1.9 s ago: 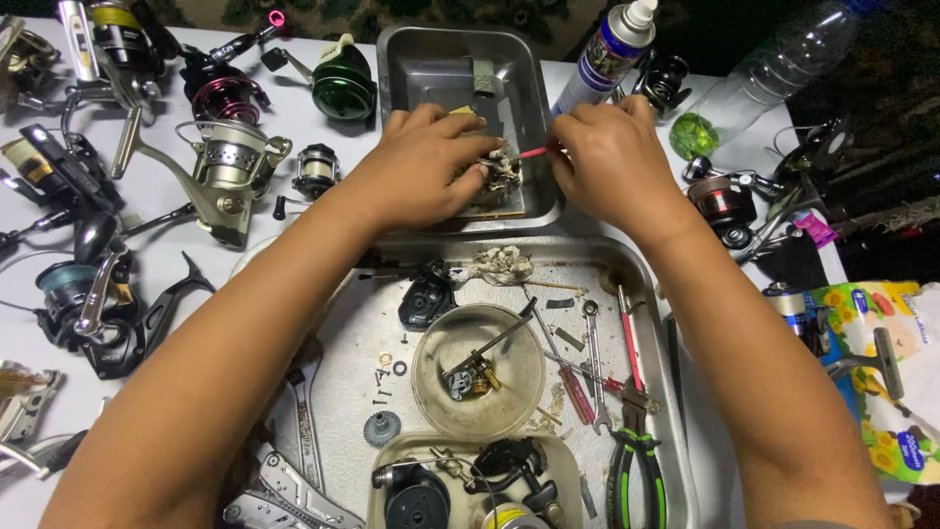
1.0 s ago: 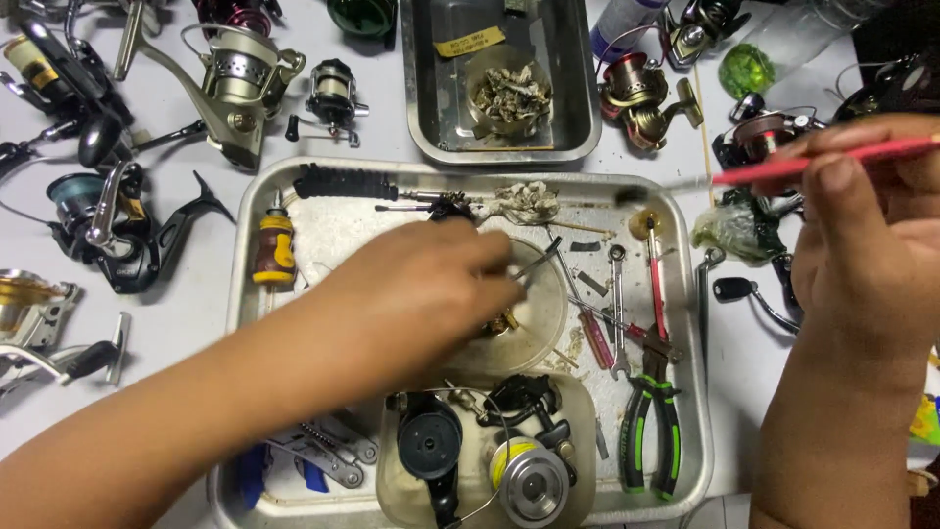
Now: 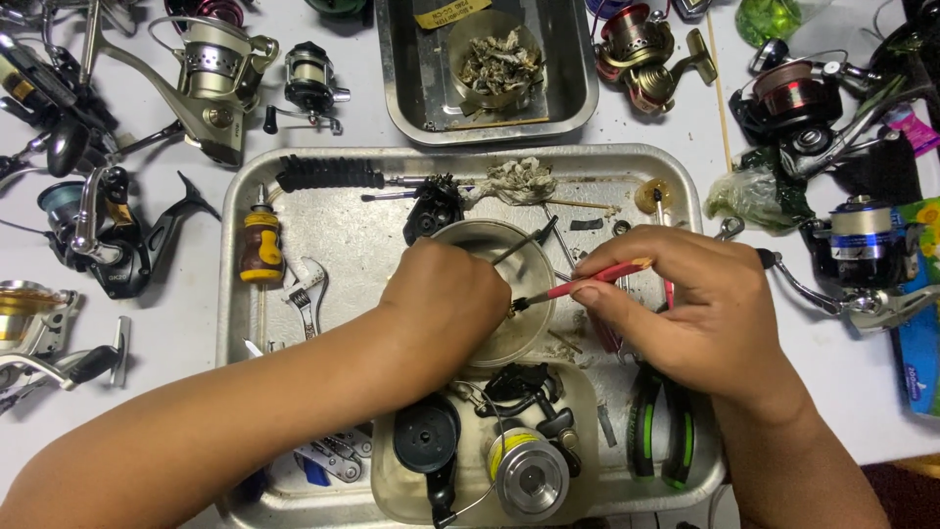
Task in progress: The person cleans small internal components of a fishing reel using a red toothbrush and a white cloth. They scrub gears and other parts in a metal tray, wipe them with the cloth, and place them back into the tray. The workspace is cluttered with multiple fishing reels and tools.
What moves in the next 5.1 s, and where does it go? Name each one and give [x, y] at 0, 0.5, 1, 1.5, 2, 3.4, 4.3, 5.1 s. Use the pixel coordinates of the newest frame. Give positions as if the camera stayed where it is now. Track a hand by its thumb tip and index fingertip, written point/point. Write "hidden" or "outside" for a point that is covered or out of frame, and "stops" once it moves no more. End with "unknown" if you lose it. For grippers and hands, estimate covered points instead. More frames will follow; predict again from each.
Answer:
red-handled small brush: [580, 285] [578, 287] [533, 313] [540, 304] [592, 267] [579, 278] [573, 278] [561, 290]
small metal reel part: hidden hidden [464, 282] [474, 273] [476, 263] stops
thin metal reel shaft: [517, 247] [529, 260] [511, 259] [514, 267] [520, 278] [501, 274] [500, 273] [509, 267]
left hand: [449, 298]/[457, 325] [466, 306]/[469, 319] [474, 296]/[473, 297] [466, 283]/[497, 256] [463, 283]/[499, 243] [470, 295]/[495, 242] [474, 290]/[488, 240] [473, 293]/[483, 250]
right hand: [575, 287]/[586, 274] [570, 293]/[581, 282] [519, 334]/[509, 317] [524, 318]/[514, 300] [617, 275]/[624, 256] [576, 292]/[592, 278] [568, 288]/[593, 276] [552, 307]/[577, 288]

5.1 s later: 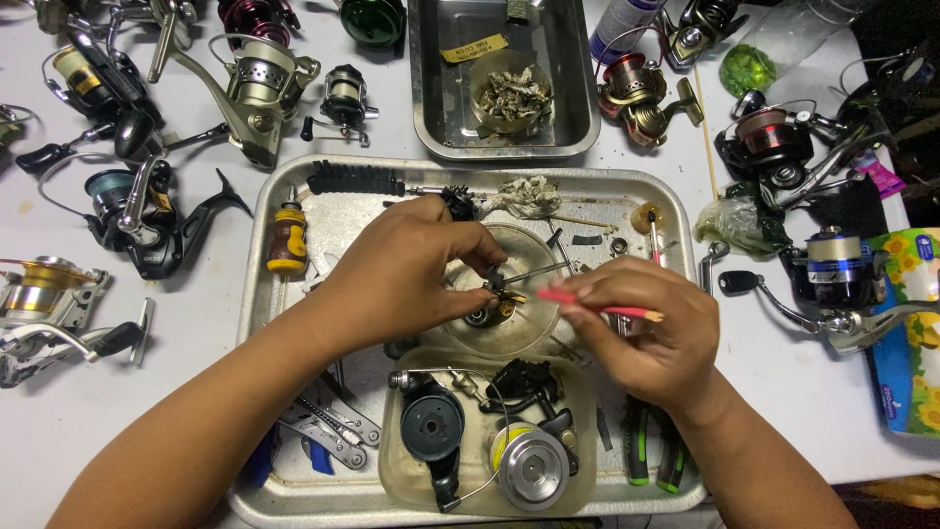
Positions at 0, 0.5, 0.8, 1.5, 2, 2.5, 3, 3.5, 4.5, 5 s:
red-handled small brush: [573, 300] [541, 320] [542, 316] [562, 306] [555, 291] [558, 297] [549, 274] [441, 164] [537, 121] [544, 106]
round translucent plastic bowl of reel parts: [496, 291] [496, 291] [496, 291] [496, 291] [496, 291] [496, 291] [473, 243] [364, 155] [482, 113] [491, 110]
small cup of dirty tissue scraps: [511, 96] [511, 96] [511, 96] [511, 96] [511, 96] [511, 96] [511, 96] [498, 112] outside outside
small metal reel part: [493, 279] [487, 284] [485, 279] [492, 277] [482, 270] [472, 264] hidden hidden hidden [474, 90]
thin metal reel shaft: [532, 273] [528, 274] [527, 273] [535, 280] [528, 280] [522, 279] [502, 217] [390, 122] [502, 75] [509, 65]
left hand: [489, 305]/[500, 266] [479, 300]/[487, 264] [481, 299]/[496, 264] [488, 299]/[501, 259] [475, 282]/[488, 251] [461, 284]/[478, 248] [439, 236]/[455, 190] [332, 160]/[344, 105] [450, 111]/[458, 76] [461, 111]/[472, 73]
right hand: [564, 316]/[588, 299] [524, 332]/[525, 322] [524, 330]/[524, 315] [548, 318]/[557, 304] [537, 298]/[544, 292] [537, 303]/[540, 289] [583, 325]/[551, 175] [483, 157]/[468, 29] [636, 34]/[608, 38] [536, 137]/[535, 116]

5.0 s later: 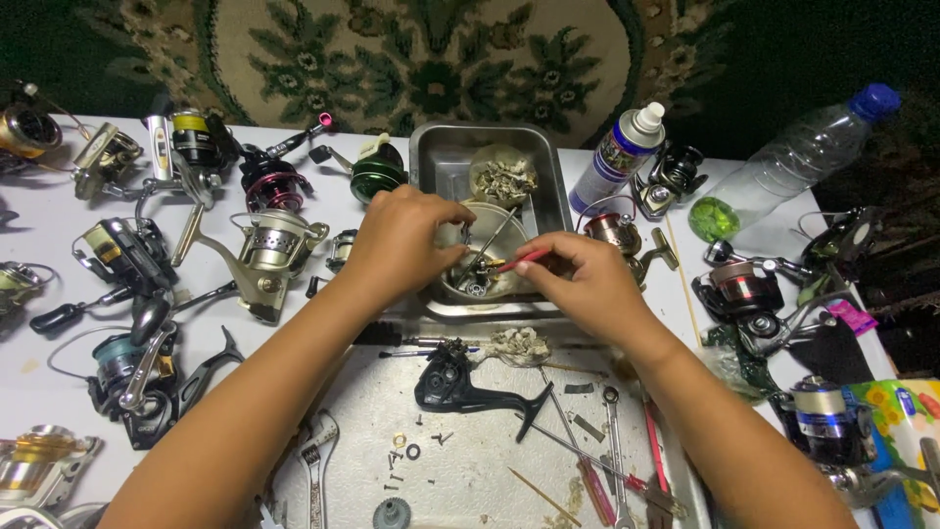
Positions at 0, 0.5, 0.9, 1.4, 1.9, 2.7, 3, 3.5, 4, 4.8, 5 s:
red-handled small brush: [524, 260] [528, 230] [524, 243] [520, 246] [524, 257] [541, 233] [533, 238] [532, 235] [531, 236] [539, 233] [538, 232]
right hand: [519, 278]/[518, 261] [529, 239]/[525, 229] [531, 245]/[525, 241] [523, 251]/[519, 249] [527, 260]/[523, 258] [547, 237]/[547, 235] [535, 242]/[536, 237] [535, 240]/[536, 236] [530, 244]/[532, 238] [551, 236]/[548, 233] [551, 237]/[549, 233]

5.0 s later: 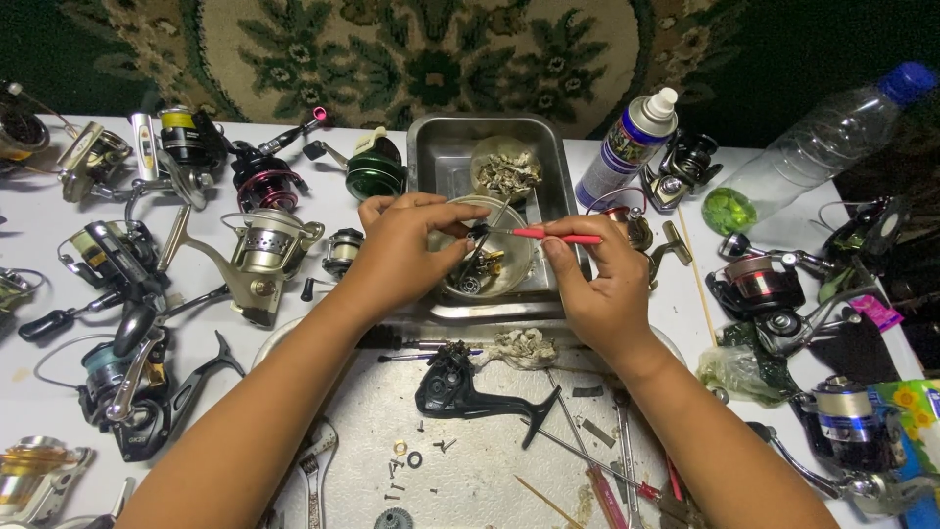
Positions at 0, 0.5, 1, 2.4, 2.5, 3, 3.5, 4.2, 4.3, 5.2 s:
red-handled small brush: [538, 234] [532, 238] [533, 233] [539, 244] [541, 242] [544, 241] [544, 241] [528, 243] [531, 248] [512, 258]
left hand: [465, 250]/[479, 217] [463, 239]/[477, 218] [460, 238]/[474, 218] [462, 228]/[476, 211] [463, 226]/[475, 211] [474, 213]/[492, 205] [460, 238]/[471, 207] [451, 240]/[467, 197] stops
right hand: [552, 237]/[549, 233] [539, 245]/[539, 242] [544, 239]/[541, 237] [548, 246]/[546, 242] [550, 246]/[549, 241] [556, 245]/[555, 240] [554, 248]/[555, 244] [535, 250]/[536, 244] [538, 257]/[536, 249] [509, 263]/[511, 257]

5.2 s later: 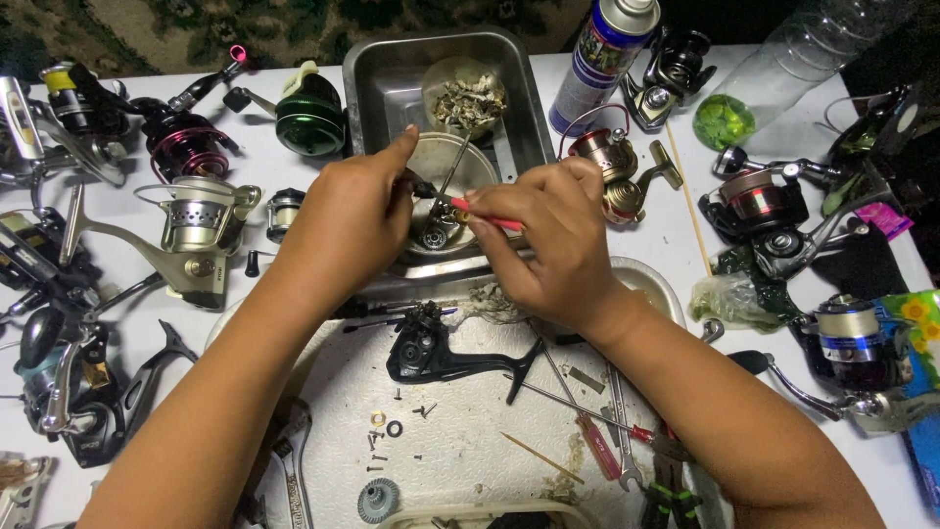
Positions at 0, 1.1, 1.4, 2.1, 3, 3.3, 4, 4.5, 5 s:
red-handled small brush: [473, 210] [486, 197] [477, 206] [465, 211] [455, 218] [454, 219] [505, 185] [508, 175] [515, 168]
small metal reel part: [416, 185] [422, 181] [419, 183] [415, 179] [417, 178] [416, 177] [421, 175] [424, 179] [430, 168]
left hand: [401, 195]/[416, 142] [405, 194]/[414, 137] [408, 196]/[416, 139] [392, 189]/[399, 136] [403, 186]/[402, 132] [398, 184]/[402, 129] [414, 191]/[412, 113] [420, 189]/[395, 86] [428, 180]/[436, 146]
right hand: [470, 217]/[471, 210] [493, 210]/[488, 202] [480, 223]/[478, 220] [480, 232]/[464, 231] [471, 241]/[454, 244] [477, 250]/[459, 249] [510, 196]/[508, 188] [514, 183]/[513, 172] [537, 167]/[534, 159]

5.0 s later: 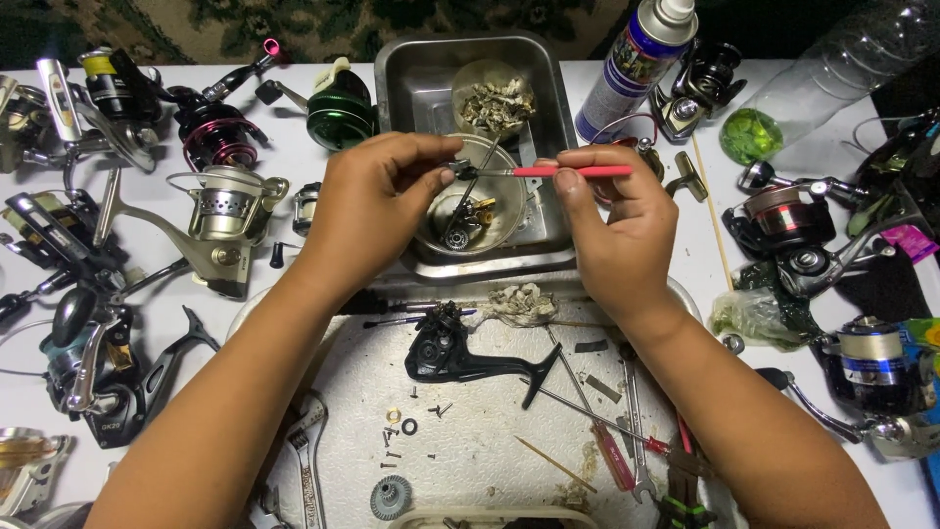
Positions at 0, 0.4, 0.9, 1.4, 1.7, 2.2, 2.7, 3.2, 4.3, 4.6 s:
red-handled small brush: [543, 172] [562, 174] [539, 187] [543, 184] [544, 179] [549, 176] [531, 197] [499, 222] [529, 203] [531, 198]
left hand: [454, 180]/[464, 147] [450, 170]/[460, 154] [451, 181]/[461, 154] [451, 184]/[455, 156] [450, 180]/[456, 157] [451, 184]/[457, 161] [449, 184]/[457, 163] [448, 175]/[452, 147] [458, 190]/[463, 171] [454, 188]/[461, 169]
right hand: [566, 172]/[563, 164] [589, 181]/[587, 173] [550, 193]/[550, 186] [552, 195]/[549, 189] [553, 190]/[550, 184] [570, 182]/[565, 177] [538, 201]/[539, 192] [489, 225]/[492, 222] [536, 213]/[539, 205] [540, 210]/[540, 200]

